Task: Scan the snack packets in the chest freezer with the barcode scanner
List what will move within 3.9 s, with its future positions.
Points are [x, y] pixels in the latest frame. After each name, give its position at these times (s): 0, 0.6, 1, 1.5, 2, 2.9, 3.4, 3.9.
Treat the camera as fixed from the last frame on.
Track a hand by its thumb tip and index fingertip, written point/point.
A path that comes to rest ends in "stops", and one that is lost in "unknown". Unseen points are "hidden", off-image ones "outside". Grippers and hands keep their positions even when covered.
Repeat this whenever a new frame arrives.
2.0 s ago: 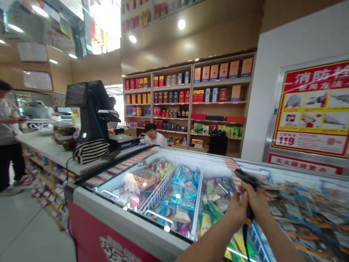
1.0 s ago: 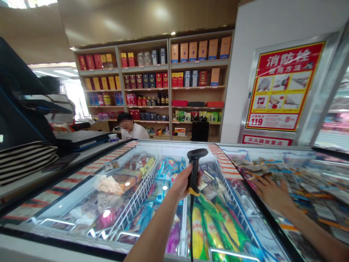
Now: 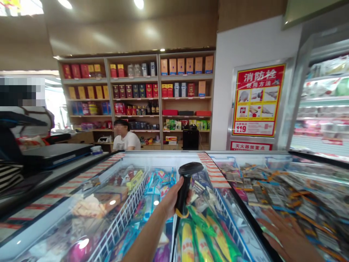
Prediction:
black and yellow barcode scanner: [186, 182] [186, 184] [186, 185] [182, 185] [185, 187] [192, 198] stops
left hand: [184, 178]/[192, 187] [187, 183]/[190, 190] [190, 187]/[191, 192] [182, 178]/[188, 191] [188, 185]/[189, 192] [198, 200]/[197, 203] [198, 197]/[200, 204] [197, 198]/[199, 204]
right hand: [267, 235]/[257, 219] [272, 201]/[264, 193] [237, 182]/[234, 175] [244, 187]/[238, 189] unknown

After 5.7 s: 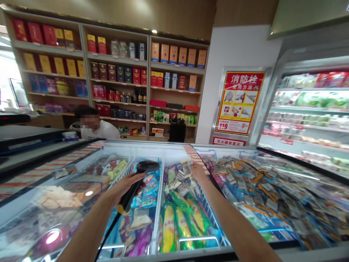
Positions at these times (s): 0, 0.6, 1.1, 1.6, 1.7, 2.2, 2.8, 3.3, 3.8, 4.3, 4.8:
black and yellow barcode scanner: [139, 178] [140, 180] [177, 178] [175, 184] [175, 183] [178, 185] [177, 186] [179, 186] [181, 187] [174, 181] [149, 176]
small clear and beige snack packet: [187, 169] [164, 164] stops
left hand: [147, 174]/[144, 181] [149, 176]/[146, 184] [183, 174]/[179, 179] [181, 180]/[179, 186] [181, 180]/[179, 187] [183, 182]/[183, 190] [182, 181]/[182, 188] [183, 182]/[184, 190] [186, 184]/[186, 191] [179, 177]/[179, 186] [156, 172]/[154, 177]
right hand: [189, 166]/[188, 165] [208, 163]/[210, 163] unknown

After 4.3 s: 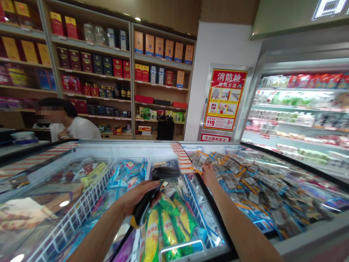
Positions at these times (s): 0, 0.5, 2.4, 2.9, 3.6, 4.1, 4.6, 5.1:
black and yellow barcode scanner: [154, 186] [124, 182] [155, 183] [164, 185] [158, 184] [153, 182] [116, 190] [111, 192]
orange-edged snack packet: [200, 162] hidden [152, 168] [152, 168] [152, 168] [152, 168] [152, 168] hidden
small clear and beige snack packet: hidden hidden [207, 172] [209, 161] [197, 165] [196, 167] [173, 174] hidden
left hand: [160, 181]/[161, 190] [133, 177]/[132, 183] [161, 176]/[160, 184] [170, 178]/[169, 186] [164, 178]/[164, 186] [160, 175]/[159, 182] [128, 179]/[126, 187] [122, 183]/[121, 192]

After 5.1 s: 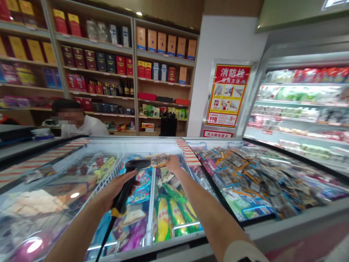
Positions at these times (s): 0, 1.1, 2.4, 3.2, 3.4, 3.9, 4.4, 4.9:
black and yellow barcode scanner: [130, 178] [176, 172] [178, 173] [148, 173] [139, 175] [137, 174] [171, 163] [172, 166]
blue-edged snack packet: hidden [208, 159] [205, 160] [182, 160] [177, 160] [164, 160] hidden hidden
left hand: [139, 172]/[138, 179] [181, 166]/[181, 173] [182, 165]/[183, 173] [155, 165]/[155, 172] [146, 168]/[145, 175] [144, 167]/[143, 174] [175, 157]/[176, 164] [176, 159]/[177, 166]

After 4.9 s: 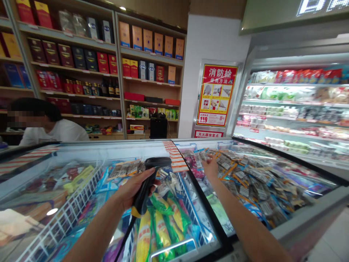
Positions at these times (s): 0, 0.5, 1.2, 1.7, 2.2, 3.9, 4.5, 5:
black and yellow barcode scanner: [149, 178] [152, 180] [157, 180] [157, 179] [158, 182] [136, 179] [101, 190] [123, 184]
blue-edged snack packet: [201, 159] [194, 164] [193, 163] [194, 163] [194, 163] [185, 165] [143, 169] hidden
left hand: [155, 169]/[156, 177] [157, 171]/[160, 179] [161, 172]/[163, 179] [160, 171]/[164, 179] [163, 174]/[164, 183] [146, 172]/[144, 178] [113, 179]/[111, 186] [131, 175]/[130, 181]
right hand: [204, 161]/[207, 156] [199, 165]/[198, 161] [198, 166]/[197, 161] [198, 166]/[198, 161] [198, 166]/[197, 162] [189, 165]/[187, 159] [145, 170]/[149, 166] [188, 163]/[190, 158]

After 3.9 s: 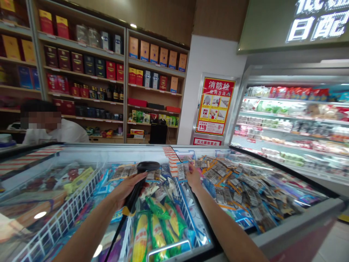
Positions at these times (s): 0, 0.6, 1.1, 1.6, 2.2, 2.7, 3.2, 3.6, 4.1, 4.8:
black and yellow barcode scanner: [140, 180] [108, 188] [127, 183] [152, 180] [146, 183] [146, 184] [149, 185] [151, 185] [132, 183] [99, 193]
blue-edged snack packet: [183, 170] [144, 172] hidden hidden hidden hidden hidden hidden hidden hidden
orange-edged snack packet: hidden hidden hidden hidden [204, 166] [188, 172] [189, 169] [189, 170] [188, 173] [148, 173]
left hand: [148, 173]/[146, 180] [119, 179]/[117, 185] [136, 176]/[134, 181] [158, 173]/[157, 179] [154, 174]/[153, 181] [152, 175]/[153, 183] [154, 176]/[156, 185] [156, 180]/[157, 187] [139, 175]/[139, 182] [110, 184]/[109, 191]
right hand: [187, 171]/[186, 164] [146, 174]/[149, 170] [187, 168]/[188, 164] [216, 171]/[220, 169] [200, 167]/[209, 162] [188, 171]/[189, 168] [189, 170]/[190, 165] [189, 171]/[189, 166] [189, 173]/[191, 166] [144, 175]/[152, 170]

